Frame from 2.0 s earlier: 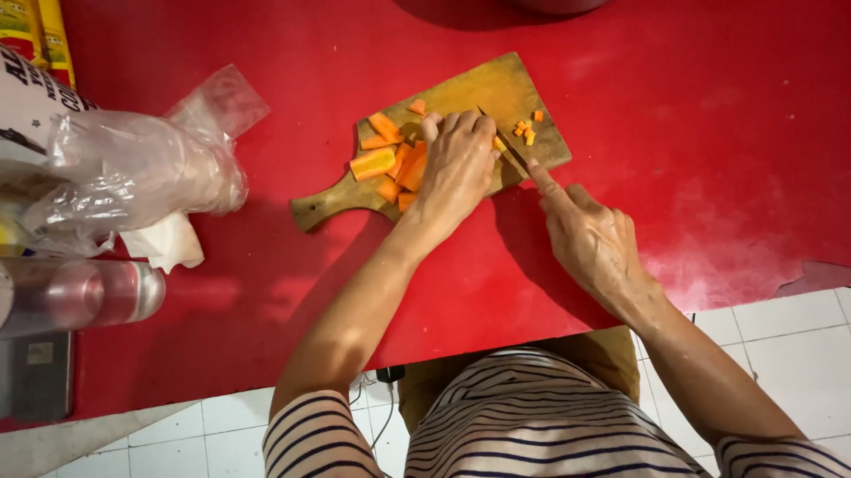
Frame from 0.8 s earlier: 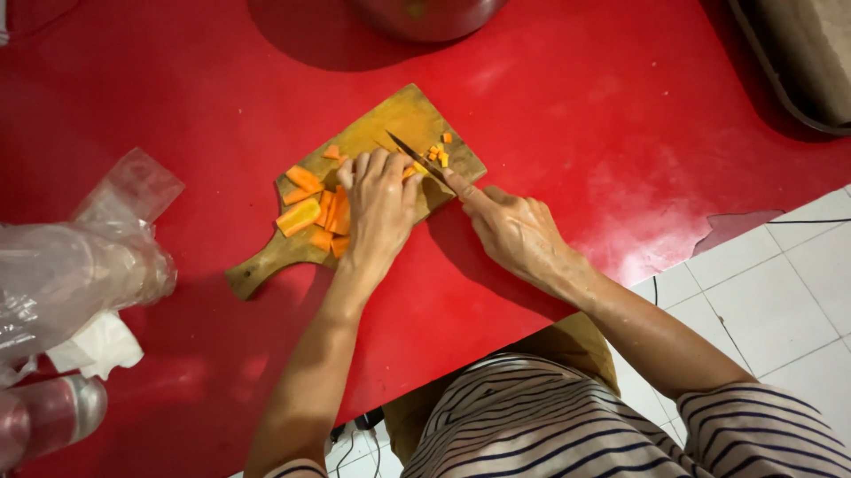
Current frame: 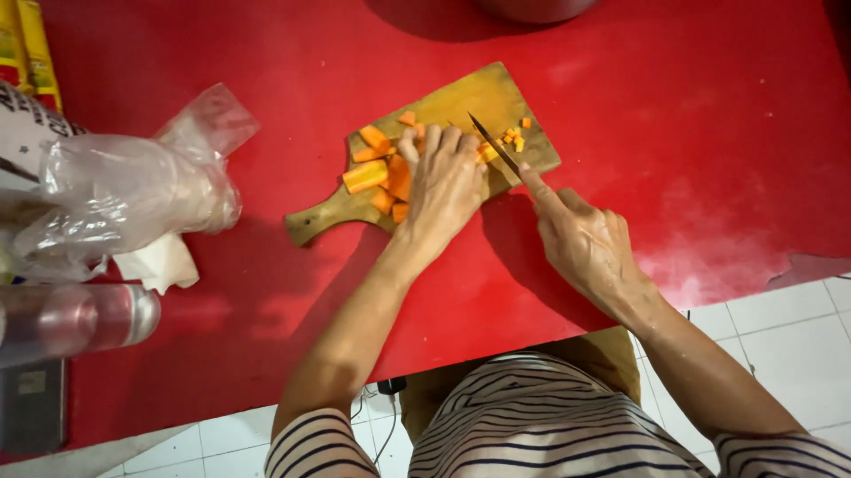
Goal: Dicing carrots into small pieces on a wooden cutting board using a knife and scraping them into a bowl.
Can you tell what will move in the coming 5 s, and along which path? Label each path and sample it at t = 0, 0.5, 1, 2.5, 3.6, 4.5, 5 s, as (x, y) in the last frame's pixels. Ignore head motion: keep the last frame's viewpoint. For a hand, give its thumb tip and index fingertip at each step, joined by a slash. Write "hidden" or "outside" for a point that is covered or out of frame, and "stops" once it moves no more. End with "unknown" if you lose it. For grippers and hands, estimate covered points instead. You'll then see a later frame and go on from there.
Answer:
yellow-handled knife: (512, 165) (507, 168) (512, 160) (498, 181) (492, 173) (553, 163) (568, 159)
wooden cutting board: (444, 147) (444, 147) (444, 147) (444, 147) (444, 147) (433, 154) (432, 160)
bunch of thin carrot strips: (487, 151) (491, 145) (486, 152) (483, 148) (489, 150) (508, 111) (508, 111)
left hand: (480, 172)/(473, 153) (479, 166)/(476, 149) (476, 173)/(470, 157) (469, 179)/(467, 162) (468, 173)/(459, 158) (374, 239)/(347, 181) (394, 251)/(349, 191)
right hand: (544, 211)/(522, 174) (541, 216)/(519, 174) (543, 202)/(525, 166) (533, 222)/(508, 180) (521, 212)/(502, 183) (583, 178)/(585, 168) (603, 160)/(599, 158)

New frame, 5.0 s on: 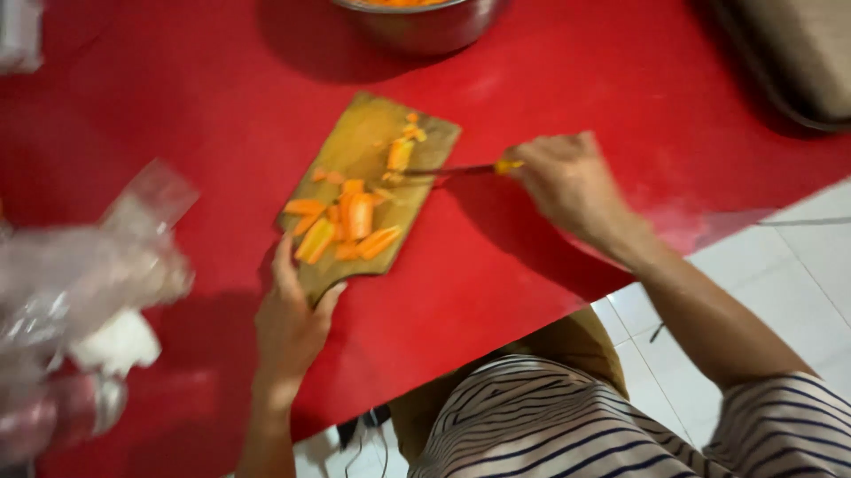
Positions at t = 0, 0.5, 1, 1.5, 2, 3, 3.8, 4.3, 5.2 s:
yellow-handled knife: (479, 170) (467, 131) (440, 43) (442, 4) (439, 49) (435, 111) (445, 120) (460, 145) (441, 173)
wooden cutting board: (364, 193) (337, 163) (301, 83) (327, 44) (325, 61) (369, 170) stops
bunch of thin carrot strips: (400, 154) (400, 154) (400, 154) outside hidden hidden hidden hidden hidden
orange carrot piece: (359, 216) (359, 216) (359, 216) (359, 216) (359, 216) (359, 216) (344, 174) (411, 168) (426, 172)
left hand: (340, 286)/(286, 237) (313, 277)/(236, 217) (274, 225)/(170, 153) (286, 186)/(192, 98) (279, 202)/(192, 119) (282, 233)/(273, 202) (354, 172)/(356, 171) (407, 182)/(409, 161) (412, 183)/(416, 166)
right hand: (508, 165)/(506, 164) (500, 120)/(501, 119) (481, 39)/(472, 29) outside unknown

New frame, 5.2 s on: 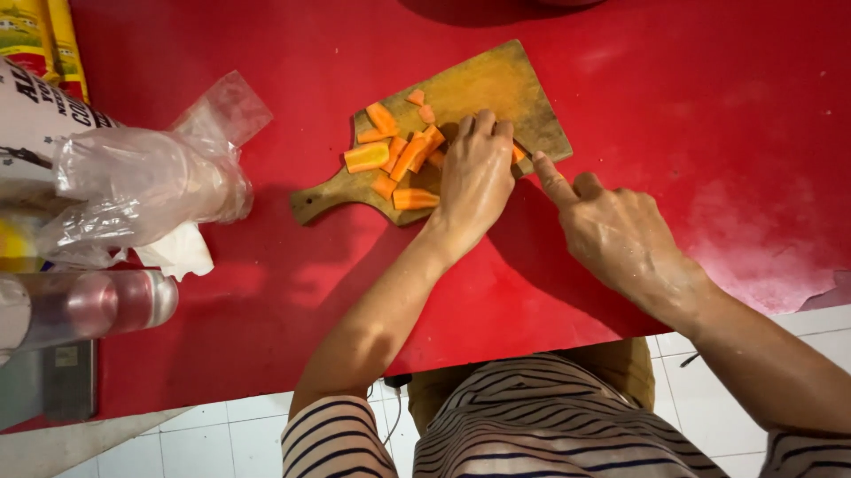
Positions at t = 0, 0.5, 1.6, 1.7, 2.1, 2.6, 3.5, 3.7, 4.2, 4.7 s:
yellow-handled knife: (531, 157) (528, 152) (526, 157) (526, 158) (527, 152) (526, 152) (522, 156) (514, 150) stops
orange carrot piece: (513, 151) (512, 143) (506, 149) (505, 150) (500, 136) (496, 145) (494, 142) (486, 137) (498, 152) (509, 149)
right hand: (583, 208)/(542, 156) (577, 210)/(538, 155) (575, 209)/(536, 156) (578, 209)/(537, 155) (580, 207)/(537, 156) (553, 193)/(537, 157) (575, 205)/(535, 157) (562, 201)/(527, 149) (539, 188)/(522, 155) (551, 199)/(526, 156)

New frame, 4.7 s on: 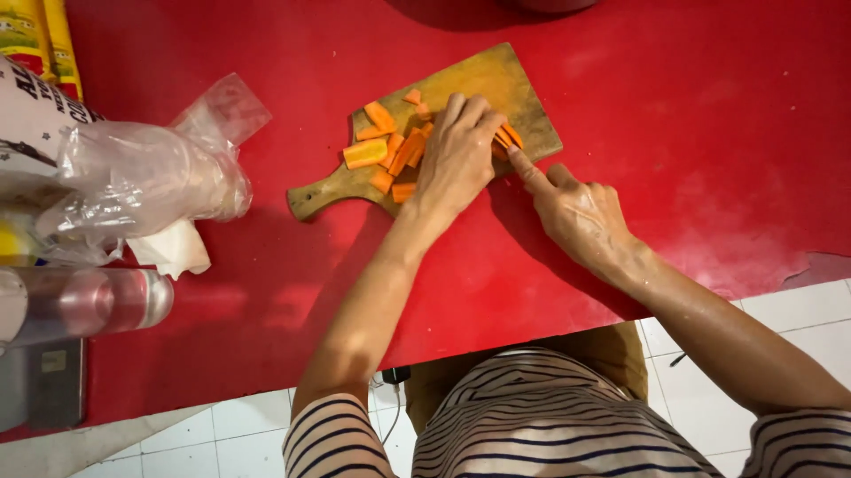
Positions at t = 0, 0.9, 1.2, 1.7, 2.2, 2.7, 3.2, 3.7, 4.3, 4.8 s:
yellow-handled knife: (507, 147) (552, 140) (546, 134) (548, 138) (550, 140) (532, 142) (529, 146) (525, 150) (520, 148) (512, 140)
left hand: (485, 147)/(499, 132) (488, 156)/(501, 130) (500, 148)/(488, 124) (470, 144)/(487, 119) (482, 150)/(495, 128) (498, 147)/(497, 126) (495, 149)/(502, 130) (493, 157)/(499, 125) (483, 152)/(495, 128) (490, 148)/(492, 130)
right hand: (543, 193)/(517, 152) (575, 178)/(561, 142) (575, 177)/(561, 138) (574, 176)/(562, 140) (577, 178)/(562, 143) (551, 190)/(540, 145) (565, 196)/(544, 149) (557, 201)/(535, 153) (558, 197)/(534, 152) (545, 190)/(527, 150)

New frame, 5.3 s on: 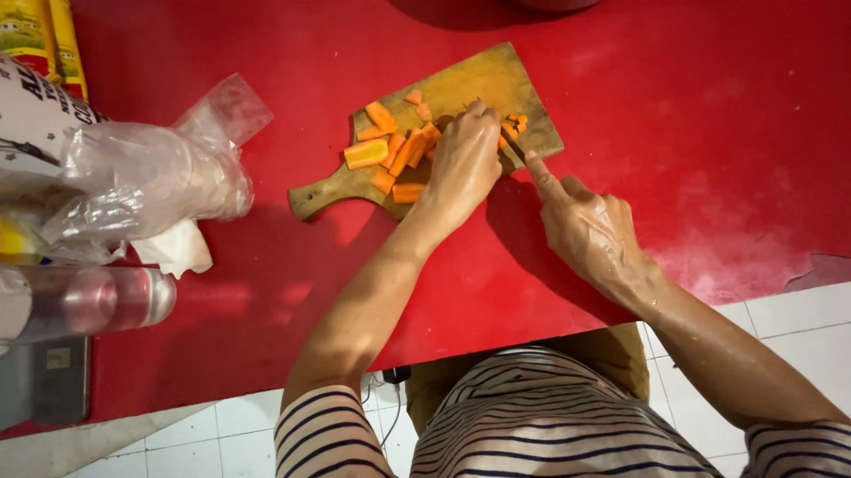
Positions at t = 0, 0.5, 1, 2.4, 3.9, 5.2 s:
yellow-handled knife: (519, 151) (513, 147) (512, 157) (500, 143) (529, 70) (564, 99)
orange carrot piece: (507, 131) (499, 135) (508, 130) (506, 129) (486, 80) (487, 80)
left hand: (485, 151)/(490, 136) (485, 154)/(486, 137) (481, 156)/(488, 136) (483, 149)/(482, 139) (464, 90)/(486, 78) (372, 110)/(379, 98)
right hand: (552, 199)/(532, 155) (545, 198)/(527, 154) (547, 206)/(524, 159) (529, 197)/(513, 155) (558, 60)/(551, 54) (595, 100)/(589, 90)

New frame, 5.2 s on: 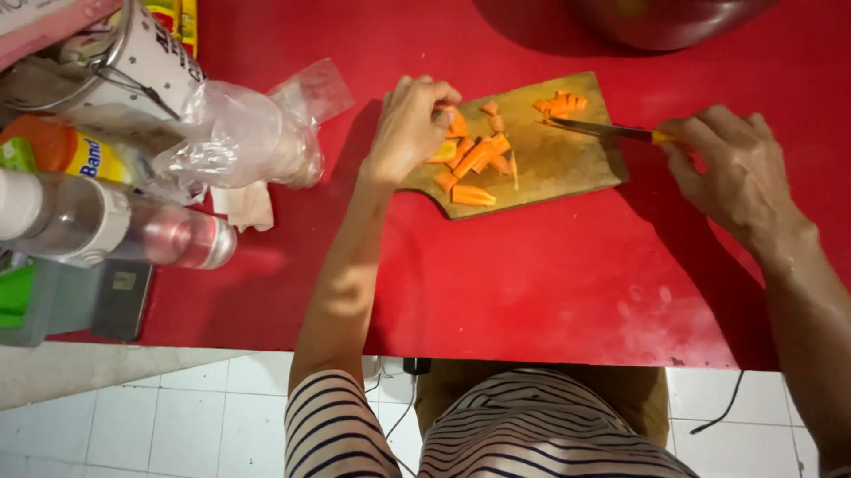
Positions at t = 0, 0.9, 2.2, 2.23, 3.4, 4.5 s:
yellow-handled knife: (636, 134) (626, 158) (629, 175) (630, 177) (585, 175) (577, 177)
carrot chunk with yellow core: (443, 150) (443, 150) (579, 168) (575, 166) (569, 174) (569, 160)
left hand: (448, 113)/(458, 102) (455, 111)/(441, 129) (553, 160)/(566, 158) (548, 160)/(562, 157) (545, 183)/(559, 158) (539, 181)/(556, 158)
right hand: (667, 141)/(663, 131) (661, 168)/(654, 151) (652, 213)/(647, 175) (653, 216)/(644, 175) (624, 237)/(596, 187) (608, 238)/(585, 183)

